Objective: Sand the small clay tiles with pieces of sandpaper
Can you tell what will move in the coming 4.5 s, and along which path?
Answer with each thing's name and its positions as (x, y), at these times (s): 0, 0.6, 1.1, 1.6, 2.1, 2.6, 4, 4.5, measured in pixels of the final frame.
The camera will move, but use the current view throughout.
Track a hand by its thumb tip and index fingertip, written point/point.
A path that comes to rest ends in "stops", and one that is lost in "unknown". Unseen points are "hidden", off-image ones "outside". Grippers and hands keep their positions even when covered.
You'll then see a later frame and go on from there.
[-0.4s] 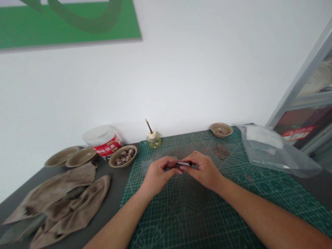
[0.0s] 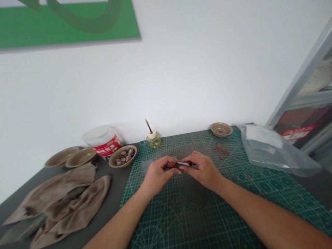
grey sandpaper piece: (185, 164) (185, 164) (185, 164) (184, 164) (193, 152) (188, 159) (186, 165) (182, 168)
left hand: (180, 171)/(180, 166) (180, 171)/(178, 168) (179, 171)/(178, 167) (179, 172)/(178, 167) (177, 163)/(175, 158) (177, 164)/(173, 162) (179, 165)/(176, 164) (178, 166)/(175, 167)
right hand: (181, 169)/(179, 166) (181, 168)/(179, 166) (180, 169)/(180, 168) (181, 169)/(179, 167) (189, 155)/(189, 158) (185, 164)/(192, 153) (186, 169)/(175, 158) (186, 171)/(174, 158)

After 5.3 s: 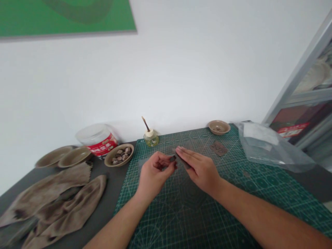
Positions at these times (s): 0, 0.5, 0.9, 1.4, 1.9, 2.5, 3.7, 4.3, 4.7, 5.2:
grey sandpaper piece: (183, 160) (181, 165) (185, 158) (180, 171) (185, 157) (179, 169) (181, 165) (186, 156) (183, 179) (185, 198)
small round brown clay tile: (173, 158) (172, 161) (171, 162) (169, 165) (172, 157) (170, 165) (171, 160) (168, 160) (168, 156) (180, 165)
left hand: (175, 164)/(170, 164) (174, 167)/(168, 169) (175, 166)/(167, 167) (174, 168)/(167, 171) (174, 162)/(170, 156) (175, 165)/(171, 167) (175, 164)/(169, 165) (172, 163)/(164, 165) (171, 161)/(168, 153) (179, 170)/(176, 169)
right hand: (187, 166)/(175, 150) (187, 173)/(173, 157) (187, 163)/(177, 151) (185, 172)/(174, 157) (188, 161)/(178, 149) (185, 172)/(171, 157) (186, 170)/(172, 156) (189, 161)/(179, 150) (186, 185)/(184, 183) (179, 173)/(178, 164)

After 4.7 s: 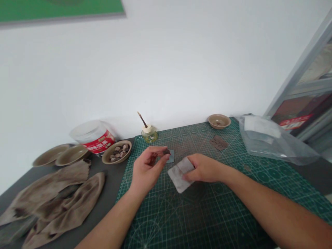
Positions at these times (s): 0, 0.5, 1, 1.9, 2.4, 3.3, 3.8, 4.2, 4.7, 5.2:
grey sandpaper piece: (181, 175) (184, 193) (184, 193) (183, 205) (181, 205) (184, 203) (182, 202) (183, 200) (183, 195) (183, 202)
small round brown clay tile: (166, 152) (178, 161) (188, 148) (192, 192) (188, 198) (189, 194) (188, 214) (187, 233) outside (190, 204)
left hand: (168, 157)/(166, 149) (177, 166)/(174, 164) (181, 179)/(183, 173) (183, 209)/(189, 189) (187, 217)/(188, 194) (187, 215)/(187, 193) (188, 214)/(188, 194) (184, 215)/(188, 193) (185, 211)/(188, 193) (184, 214)/(188, 190)
right hand: (185, 180)/(183, 179) (177, 169)/(176, 160) (187, 146)/(186, 147) (190, 201)/(187, 194) (187, 203)/(189, 205) (194, 196)/(189, 183) (191, 232)/(187, 208) outside/(187, 226) outside (191, 211)/(191, 212)

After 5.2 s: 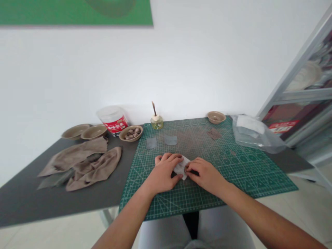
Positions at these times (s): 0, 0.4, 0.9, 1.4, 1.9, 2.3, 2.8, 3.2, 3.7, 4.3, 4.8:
small round brown clay tile: (187, 171) (186, 172) (186, 172) (184, 172) (186, 170) (189, 167) (190, 165) (187, 166) (191, 167) (193, 162) (195, 156)
right hand: (187, 175)/(187, 175) (187, 176)/(186, 176) (186, 178)/(185, 179) (184, 179)/(183, 180) (187, 175)/(184, 174) (190, 170)/(187, 170) (190, 168)/(188, 168) (189, 169)/(187, 169) (190, 168)/(188, 168) (192, 164)/(191, 164) (194, 161)/(192, 159)

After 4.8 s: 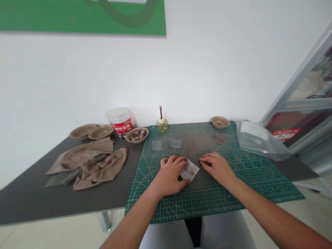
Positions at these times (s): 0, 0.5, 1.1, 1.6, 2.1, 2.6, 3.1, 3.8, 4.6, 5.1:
grey sandpaper piece: (189, 171) (188, 172) (189, 171) (186, 172) (185, 171) (184, 171) (183, 171) (187, 160) (203, 149) (199, 142)
small round brown clay tile: (201, 160) (195, 169) (197, 166) (191, 168) (193, 170) (178, 159) (175, 156) (176, 156) (184, 149) (189, 143)
left hand: (189, 183)/(192, 166) (189, 184)/(192, 165) (189, 184)/(192, 165) (189, 183)/(192, 166) (189, 179)/(193, 164) (179, 161)/(179, 159) (176, 158)/(175, 156) (176, 159)/(175, 157) (187, 151)/(184, 149) (189, 146)/(189, 144)
right hand: (200, 165)/(197, 163) (195, 170)/(193, 171) (197, 171)/(194, 170) (194, 172)/(193, 172) (193, 171)/(192, 171) (187, 174)/(190, 157) (185, 178)/(186, 161) (189, 163)/(190, 158) (202, 151)/(202, 152) (194, 144)/(193, 142)

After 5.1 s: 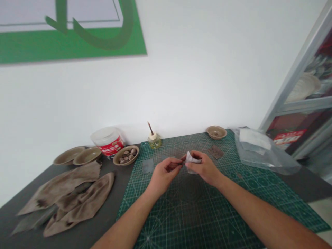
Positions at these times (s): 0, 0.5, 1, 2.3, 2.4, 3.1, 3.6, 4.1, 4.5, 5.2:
grey sandpaper piece: (192, 162) (186, 161) (185, 163) (184, 163) (185, 164) (185, 163) (187, 164) stops
small round brown clay tile: (182, 163) (179, 167) (180, 167) (182, 170) (183, 170) (182, 170) (180, 167) stops
left hand: (182, 167)/(182, 164) (182, 172)/(181, 167) (182, 172)/(181, 168) (184, 174)/(182, 174) (184, 174)/(182, 173) (184, 175)/(181, 173) (183, 172)/(181, 166) (182, 175)/(180, 171) stops
right hand: (186, 165)/(186, 162) (184, 167)/(184, 161) (183, 167)/(181, 167) (183, 167)/(183, 169) (183, 168)/(182, 169) (183, 168)/(183, 170) (184, 167)/(183, 165) (182, 171)/(182, 170) (183, 169)/(183, 168) (183, 169)/(182, 169)

